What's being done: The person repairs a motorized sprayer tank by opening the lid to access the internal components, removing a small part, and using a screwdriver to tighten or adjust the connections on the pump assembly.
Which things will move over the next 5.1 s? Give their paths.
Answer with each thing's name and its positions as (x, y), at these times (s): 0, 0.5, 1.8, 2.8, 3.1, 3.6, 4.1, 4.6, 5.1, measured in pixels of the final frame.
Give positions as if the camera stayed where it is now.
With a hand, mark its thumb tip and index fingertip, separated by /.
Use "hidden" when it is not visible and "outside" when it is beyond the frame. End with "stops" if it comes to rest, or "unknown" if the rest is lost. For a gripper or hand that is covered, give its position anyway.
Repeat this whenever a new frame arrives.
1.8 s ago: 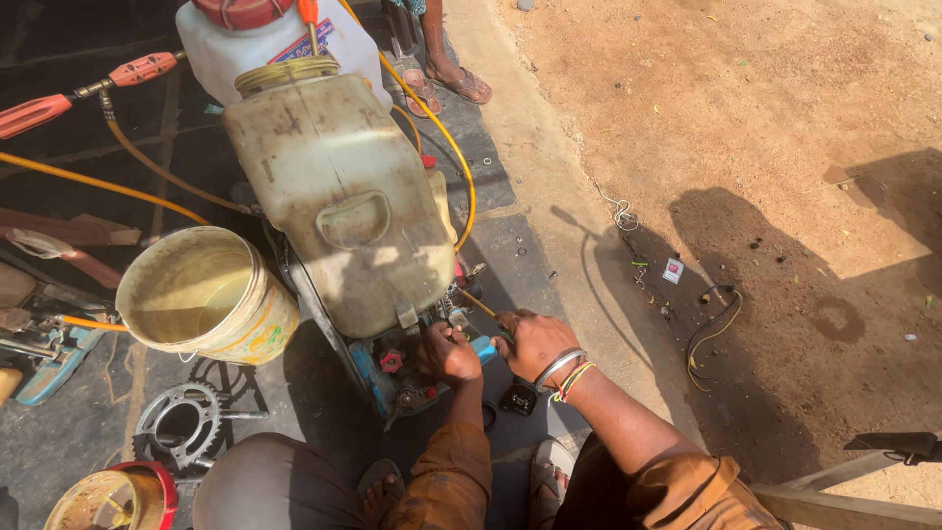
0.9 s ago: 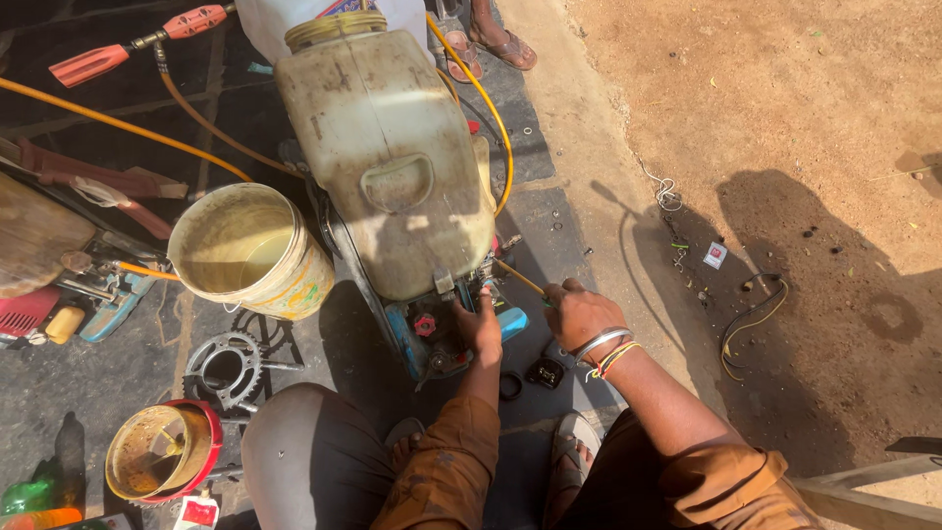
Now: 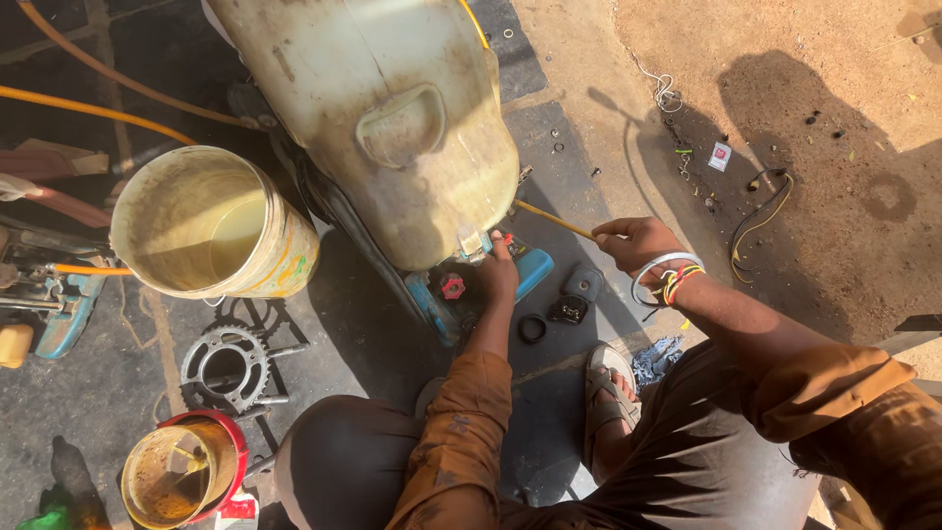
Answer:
yellow screwdriver with green handle: (567, 225) (553, 235) (555, 231) (561, 226) (577, 240) (697, 123) (560, 219) (563, 208) (563, 208)
left hand: (493, 233)/(494, 253) (492, 228)/(492, 256) (493, 238)/(489, 262) (498, 234)/(494, 259) (486, 237)/(479, 253) (565, 347)/(516, 292) (375, 382)/(331, 348) (331, 398)/(301, 379) (337, 371)/(312, 357)
right hand: (592, 241)/(586, 234) (600, 266)/(577, 243) (607, 263)/(586, 244) (596, 251)/(591, 242) (606, 254)/(600, 244) (653, 207)/(657, 200) (577, 255)/(583, 247) (517, 210)/(517, 203) (535, 215)/(548, 219)

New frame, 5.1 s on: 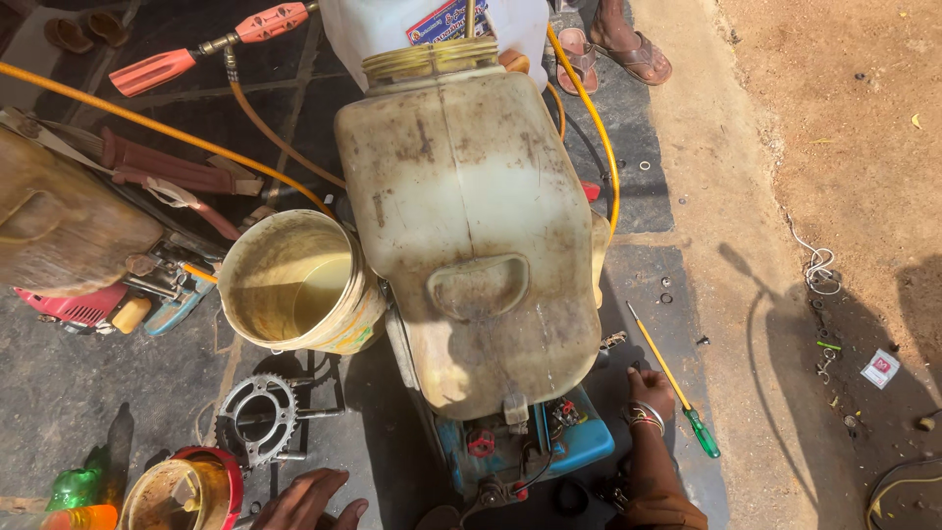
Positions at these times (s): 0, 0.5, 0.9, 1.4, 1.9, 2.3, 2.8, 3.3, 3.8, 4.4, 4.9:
small flat grey gasket: hidden (701, 381) (653, 433) (576, 517) (576, 481) (536, 440) (562, 458) (596, 504) (549, 451) (534, 473) (544, 473)
black plastic air filter housing: (618, 507) (618, 507) (618, 507) (618, 507) (618, 507) (621, 477) (644, 466) (625, 516) (601, 478) (596, 431) (576, 416)
left hand: (359, 490)/(342, 463) outside/(303, 497) outside outside/(527, 509) (570, 483)/(566, 476) (538, 443)/(535, 431) (558, 448)/(560, 446) (588, 494)/(595, 494) (553, 448)/(557, 453) (540, 441)/(541, 446) (556, 446)/(556, 455)
right hand: (624, 363)/(639, 371) (695, 387)/(702, 394) outside outside/(594, 523) (666, 414)/(678, 405) (614, 483)/(638, 467) (653, 455)/(657, 459) (624, 497)/(620, 482) (615, 507)/(600, 471) (597, 456)/(585, 430) (574, 442)/(563, 422)

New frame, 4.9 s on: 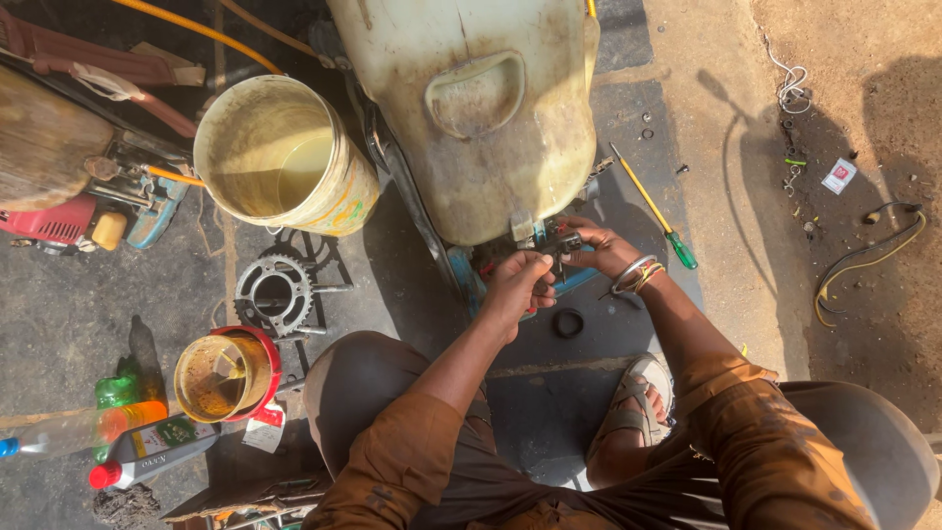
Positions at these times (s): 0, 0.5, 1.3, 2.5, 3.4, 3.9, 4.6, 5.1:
small flat grey gasket: (538, 283) (546, 283) hidden hidden hidden hidden hidden (577, 253)
black plastic air filter housing: (562, 241) (550, 232) (623, 230) (655, 208) (631, 204) (612, 213) (608, 220) (626, 219)
small metal carburetor: hidden hidden (592, 234) (603, 224) (610, 221) (608, 223) (604, 231) (614, 221)
left hand: (548, 258)/(548, 268) (552, 255)/(554, 267) (591, 237)/(594, 232) (595, 235)/(594, 242) (597, 235)/(597, 242) (604, 236)/(603, 242) (600, 241)/(604, 250) (575, 251)/(576, 238)
right hand: (563, 259)/(551, 245) (551, 246)/(545, 233) (643, 224)/(629, 219) (658, 220)/(657, 201) (634, 212)/(643, 187) (615, 224)/(628, 201) (598, 264)/(619, 204) (610, 247)/(632, 200)

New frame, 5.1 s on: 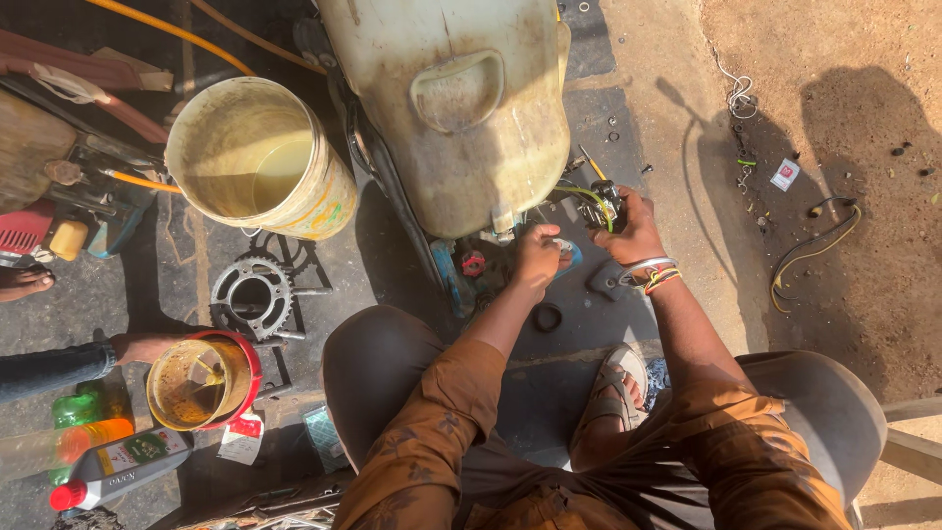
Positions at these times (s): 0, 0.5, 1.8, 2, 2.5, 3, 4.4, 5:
black plastic air filter housing: (609, 206) (605, 213) (592, 215) (589, 218) (591, 228) (568, 223) (552, 203) (543, 207)
small metal carburetor: (596, 213) (594, 222) (576, 232) (566, 244) (573, 249) hidden (543, 194) (534, 198)
left hand: (560, 244)/(560, 231) (567, 239)/(563, 225) (541, 215)/(565, 216) (563, 215)/(572, 213) (580, 221)/(576, 214) (560, 228)/(554, 210) (526, 226)/(535, 235) (520, 233)/(529, 236)
right hand: (594, 236)/(613, 189) (590, 248)/(609, 193) (582, 257)/(597, 206) (585, 259)/(584, 217) (599, 238)/(589, 231) (582, 230)/(576, 216) (552, 219)/(543, 184) (545, 221)/(535, 189)

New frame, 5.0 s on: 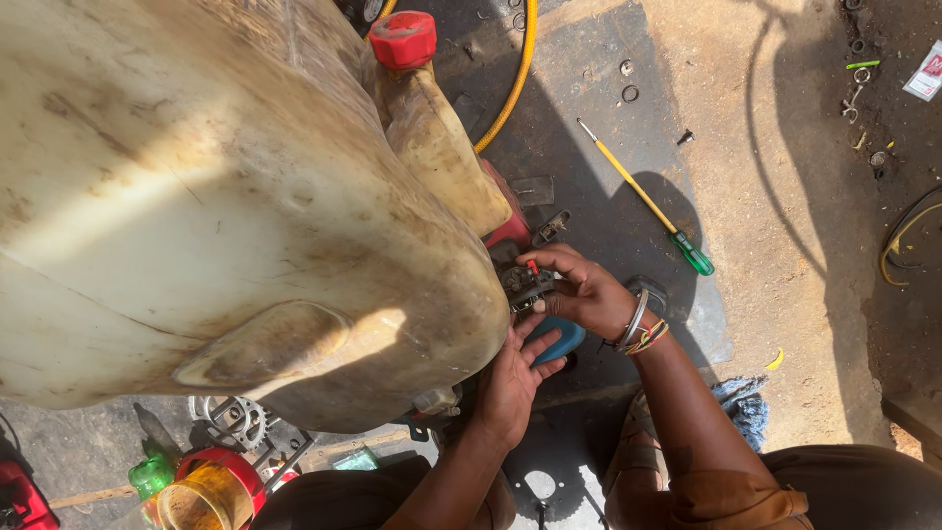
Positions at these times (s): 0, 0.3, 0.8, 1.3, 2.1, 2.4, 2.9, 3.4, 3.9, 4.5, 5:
yellow screwdriver with green handle: (643, 196) (643, 196) (643, 196) (643, 196) (656, 177) (663, 180) (665, 387) (649, 400) (647, 384) (680, 351) (652, 434)
black plastic air filter housing: (533, 289) (531, 288) (537, 275) (545, 257) (550, 239) hidden hidden hidden hidden hidden hidden
left hand: (505, 328)/(527, 306) (507, 327)/(530, 306) (514, 316)/(530, 297) (531, 270)/(538, 259) (532, 259)/(531, 253) (546, 242)/(545, 235) (578, 191)/(587, 188) (573, 203)/(584, 205) (586, 185)/(605, 188) (585, 194)/(578, 197) (578, 210)/(589, 224)
right hand: (537, 307)/(519, 263) (536, 305)/(525, 261) (536, 293)/(527, 251) (539, 271)/(531, 235) (694, 251)/(701, 229) (682, 239)/(692, 220) (718, 513)/(734, 469) (701, 518)/(712, 475) (701, 508)/(713, 467) (717, 450)/(772, 412) outside/(731, 525)

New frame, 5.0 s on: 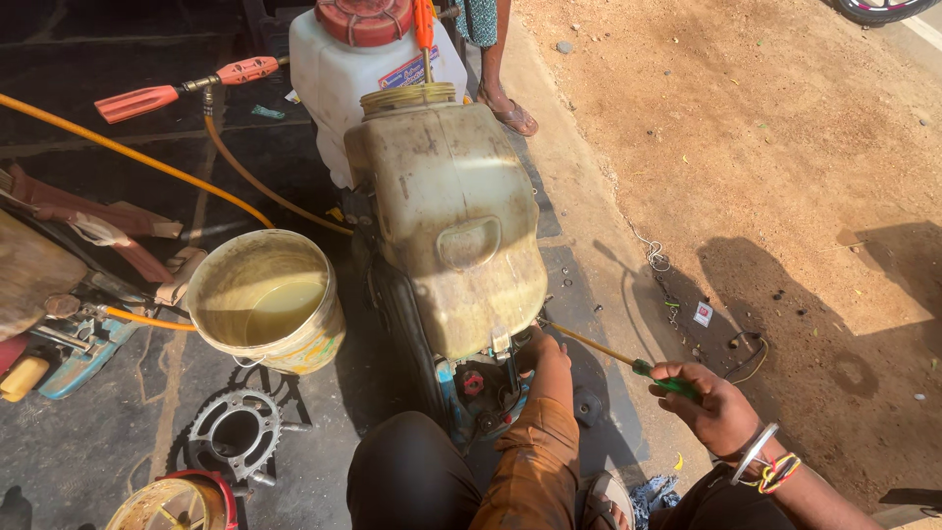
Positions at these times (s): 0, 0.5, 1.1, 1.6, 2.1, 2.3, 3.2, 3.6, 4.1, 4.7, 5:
left hand: (532, 325)/(535, 342) (534, 319)/(547, 318) (534, 313)/(546, 314) (527, 312)/(541, 311) (530, 312)/(542, 312) (530, 318)/(544, 319) (528, 304)/(540, 304) (529, 306)/(539, 304) (529, 305)/(539, 307) (525, 307)/(537, 306) (522, 311)/(536, 311)
right hand: (660, 397)/(656, 371) (666, 419)/(677, 389) (670, 399)/(691, 383) (683, 397)/(696, 386) (682, 410)/(700, 379) (684, 411)/(703, 393) (691, 398)/(700, 394) (676, 407)/(700, 373) (679, 397)/(698, 379) (687, 400)/(701, 371) (693, 396)/(707, 372)

